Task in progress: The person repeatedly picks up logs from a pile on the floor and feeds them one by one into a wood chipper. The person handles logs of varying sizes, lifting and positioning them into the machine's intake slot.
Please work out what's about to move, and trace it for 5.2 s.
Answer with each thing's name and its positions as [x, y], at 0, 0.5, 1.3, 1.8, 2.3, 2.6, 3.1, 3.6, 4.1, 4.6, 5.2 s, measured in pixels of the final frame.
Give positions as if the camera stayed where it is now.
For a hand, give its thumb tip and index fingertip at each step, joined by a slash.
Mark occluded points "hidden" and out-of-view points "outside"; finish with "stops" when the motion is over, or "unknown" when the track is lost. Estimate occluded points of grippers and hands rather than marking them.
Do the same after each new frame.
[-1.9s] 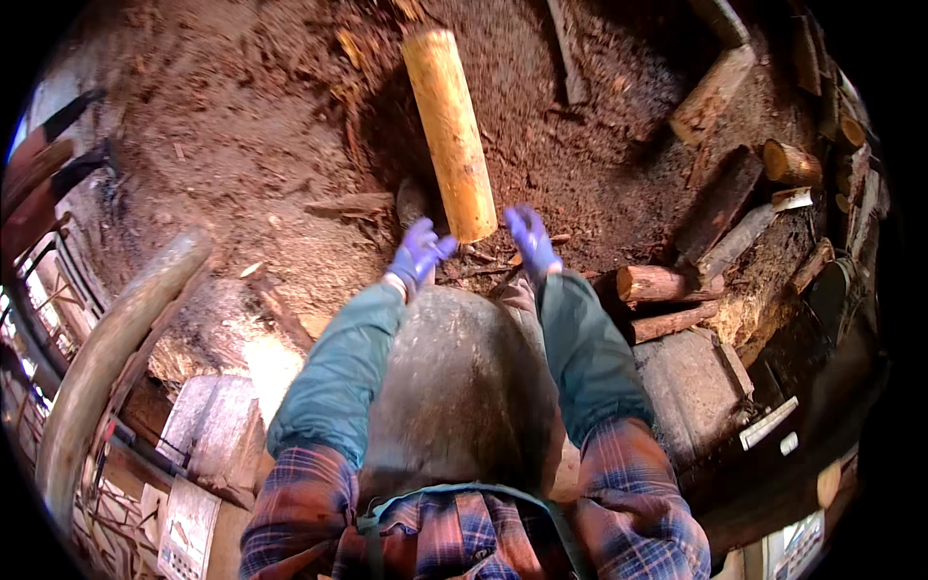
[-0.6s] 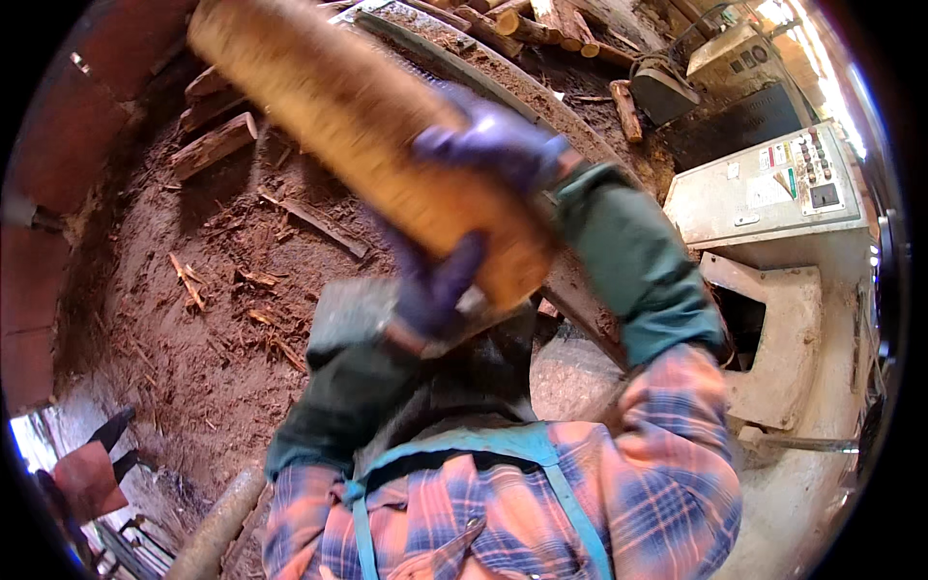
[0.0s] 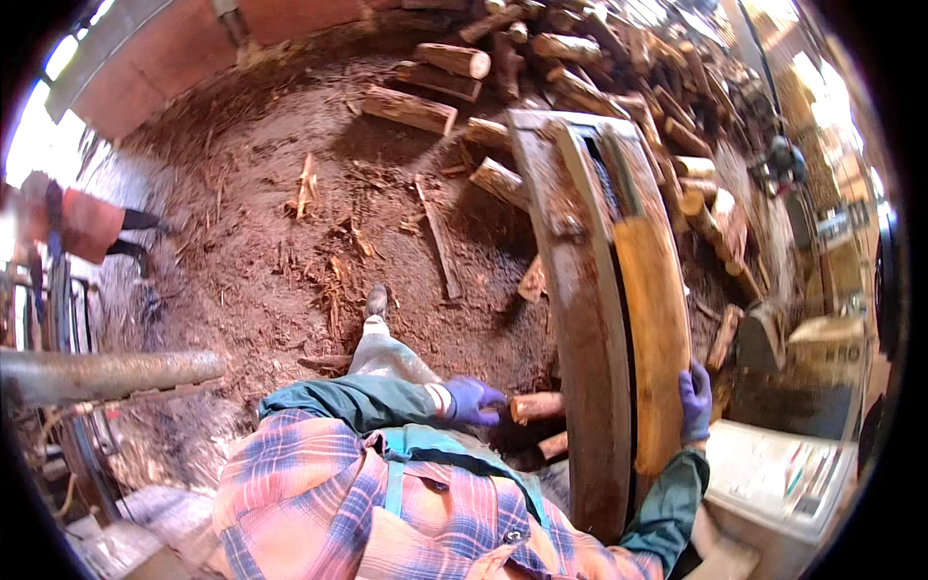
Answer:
thick reddish bark log: [409, 110] [409, 110] [409, 110] [393, 114] [388, 105] [431, 79] [611, 193] stops
thick rough-barked log: [452, 59] [452, 59] [452, 59] [452, 59] [452, 59] [452, 59] [452, 59] [436, 71] [421, 45] [524, 12] [628, 174]
left hand: [491, 414]/[494, 398] [373, 236]/[380, 231] [373, 57]/[375, 59] [352, 92]/[354, 100] [351, 85]/[353, 92] [397, 56]/[402, 64] [447, 47]/[450, 53] [410, 52]/[406, 58] [377, 48]/[382, 57] [491, 8]/[494, 11] [416, 74]/[408, 80]
right hand: [676, 361]/[685, 348] [687, 285]/[691, 293] [467, 48]/[464, 58] [447, 133]/[444, 147] [441, 141]/[438, 141] [501, 107]/[497, 110] [472, 85]/[462, 91] [485, 79]/[477, 85] [468, 60]/[456, 62] [528, 7]/[532, 9] [428, 107]/[424, 110]

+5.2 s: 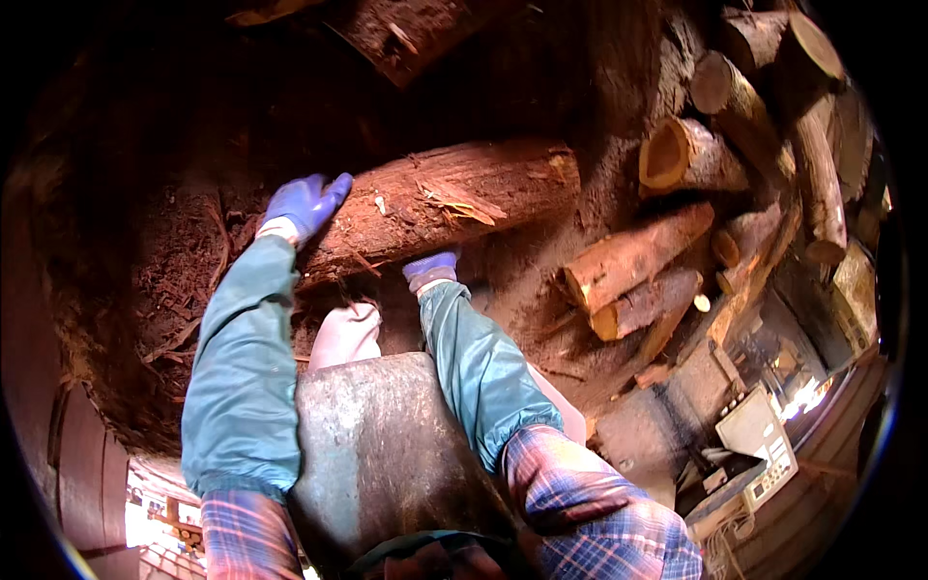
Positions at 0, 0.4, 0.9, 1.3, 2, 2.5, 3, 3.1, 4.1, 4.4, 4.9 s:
reddish log with splintered bark: [435, 203] [475, 334] outside [707, 559] [717, 478] [713, 432] [718, 440] stops
medium orange-brown log: [638, 254] [638, 254] [638, 254] [638, 254] [638, 254] [638, 254] [638, 254] [638, 254] [612, 328] [580, 377] [607, 517]
left hand: [327, 191]/[306, 197] [491, 479]/[424, 429] outside outside/[736, 550] [716, 480]/[726, 474] [691, 496]/[692, 488] [650, 494]/[648, 477] [639, 475]/[633, 456] [582, 376]/[574, 363] [578, 410]/[552, 390] [586, 513]/[593, 483]
right hand: [438, 227]/[413, 209] [506, 313]/[457, 301] outside [690, 569]/[698, 542] [727, 474]/[721, 473] [723, 440]/[723, 437] [743, 463]/[749, 451] [715, 466]/[722, 450] [630, 331]/[611, 329] [591, 331]/[565, 336] [624, 491]/[602, 472]

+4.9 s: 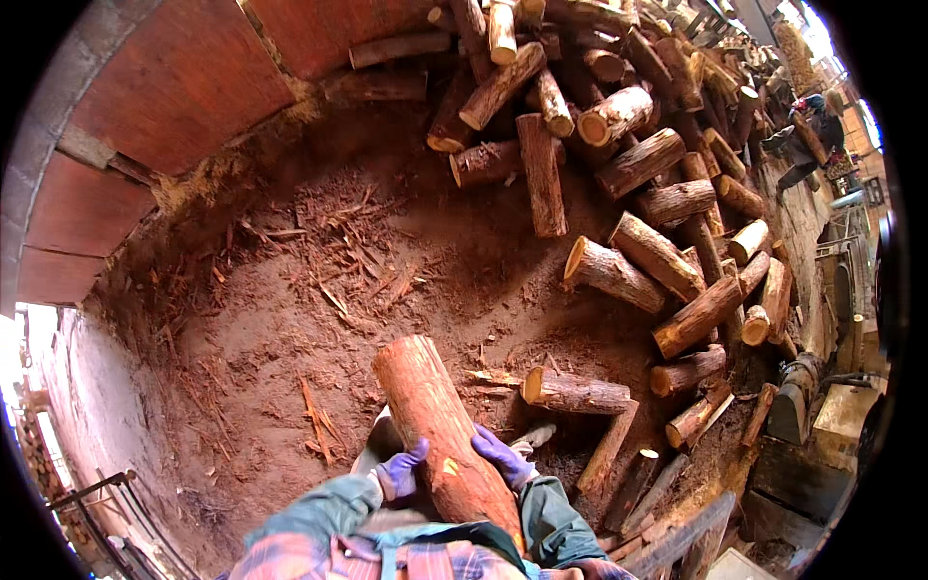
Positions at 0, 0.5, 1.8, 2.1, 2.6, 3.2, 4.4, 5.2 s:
medium orange-brown log: [447, 442] [590, 546] outside outside stops
partly peeled brown log: [502, 86] [502, 86] [502, 86] [502, 86] [502, 86] [502, 86] [388, 85] [638, 462]
left hand: [425, 450]/[450, 457] [530, 468]/[536, 458] outside/[495, 575] [385, 517]/[399, 488] [310, 270]/[327, 257] [409, 77]/[412, 88] [374, 72]/[381, 82] [536, 397]/[652, 384]
right hand: [480, 435]/[465, 427] outside/[627, 523] outside [628, 431]/[629, 418] [448, 366]/[438, 375] [447, 74]/[460, 94] [400, 98]/[386, 92] [563, 482]/[594, 451]

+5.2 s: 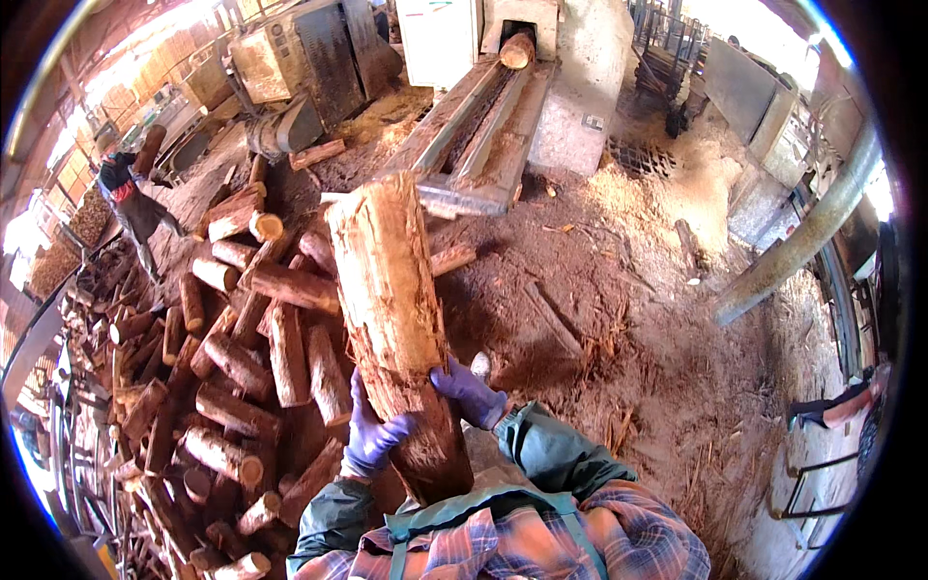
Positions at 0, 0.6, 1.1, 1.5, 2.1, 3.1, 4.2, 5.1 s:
partly peeled brown log: [397, 331] [499, 56] [483, 76] stops
pale peeled log: [241, 574] [241, 574] [241, 574] [241, 574] [241, 574] outside [406, 334] [502, 94]
left hand: [412, 426]/[361, 364] [497, 73]/[491, 59] [526, 112]/[524, 110] [471, 427]/[461, 429] outside outside [371, 484]/[394, 427] [490, 98]/[478, 76]
right hand: [433, 374]/[416, 350] [512, 70]/[518, 75] [529, 162]/[531, 162] [579, 287]/[582, 286] [445, 460]/[457, 460] outside [428, 373]/[424, 346] [511, 161]/[522, 141]

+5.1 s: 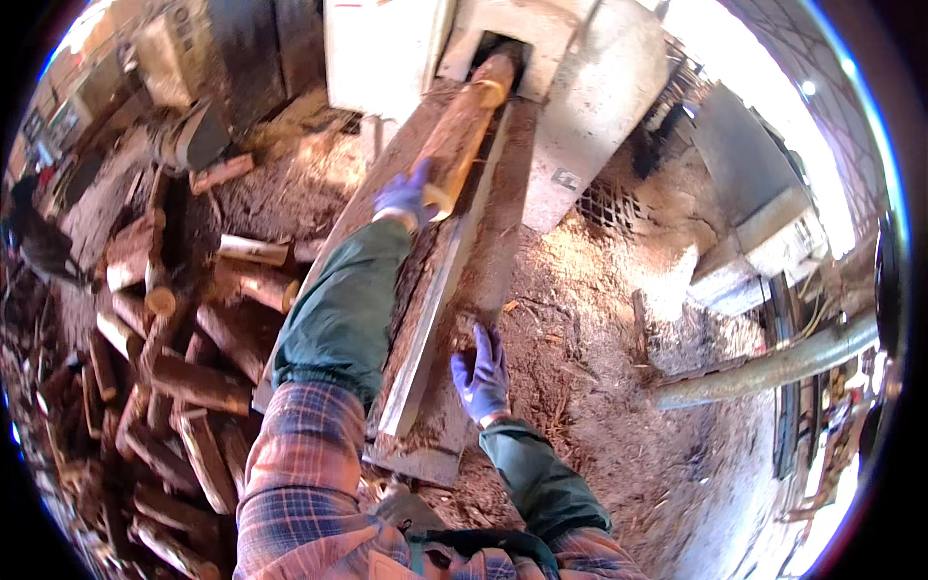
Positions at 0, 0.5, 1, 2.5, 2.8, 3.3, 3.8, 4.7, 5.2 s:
pale peeled log: [454, 148] [490, 88] [490, 88] [490, 88] [490, 88] [490, 88] hidden hidden hidden
flaky reddish-brown log: [266, 577] [266, 577] [266, 577] outside [239, 536] [421, 185] [459, 160] hidden hidden
left hand: [438, 208]/[423, 159] [461, 558]/[458, 547] outside outside outside [388, 564]/[388, 545] outside outside outside
right hand: [460, 352]/[481, 321] [482, 297]/[487, 273] [427, 541]/[432, 534] [279, 575]/outside [262, 546]/[248, 529] [379, 237]/[409, 193] [356, 196]/[363, 177] outside outside

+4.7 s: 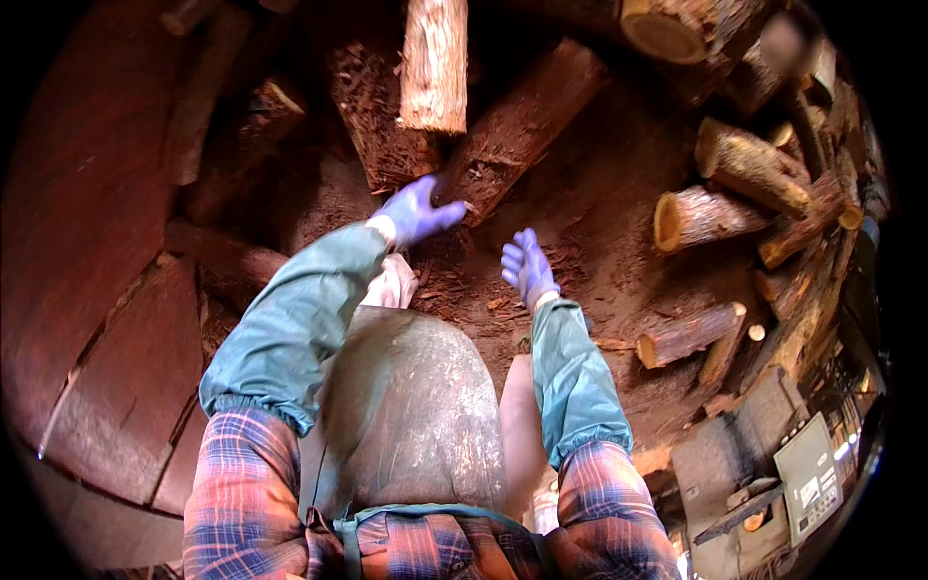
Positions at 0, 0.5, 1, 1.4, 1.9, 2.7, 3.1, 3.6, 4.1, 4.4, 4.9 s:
stout red-brown log: [519, 130] [513, 171] [524, 317] [633, 453] outside [736, 523] hidden hidden hidden hidden hidden
long grey-brown log: [203, 94] [203, 94] [203, 94] [203, 94] [203, 94] [203, 94] [203, 94] [203, 94] [183, 102] [198, 103] [230, 116]
left hand: [466, 212]/[447, 183] [499, 203]/[478, 178] [514, 304]/[485, 279] [621, 443]/[582, 388] outside/[757, 567] [673, 483]/[666, 475] [611, 469]/[601, 457] [275, 295]/[285, 298] [168, 170]/[181, 169] [173, 165]/[187, 154] [210, 165]/[246, 155]
right hand: [531, 234]/[517, 241] [514, 241]/[512, 237] [523, 300]/[482, 301] [628, 412]/[591, 401] outside/[743, 571] [755, 501]/[758, 502] [798, 452]/[801, 448] [486, 343]/[488, 323] [220, 123]/[242, 115] [207, 95]/[228, 93] [239, 102]/[236, 124]

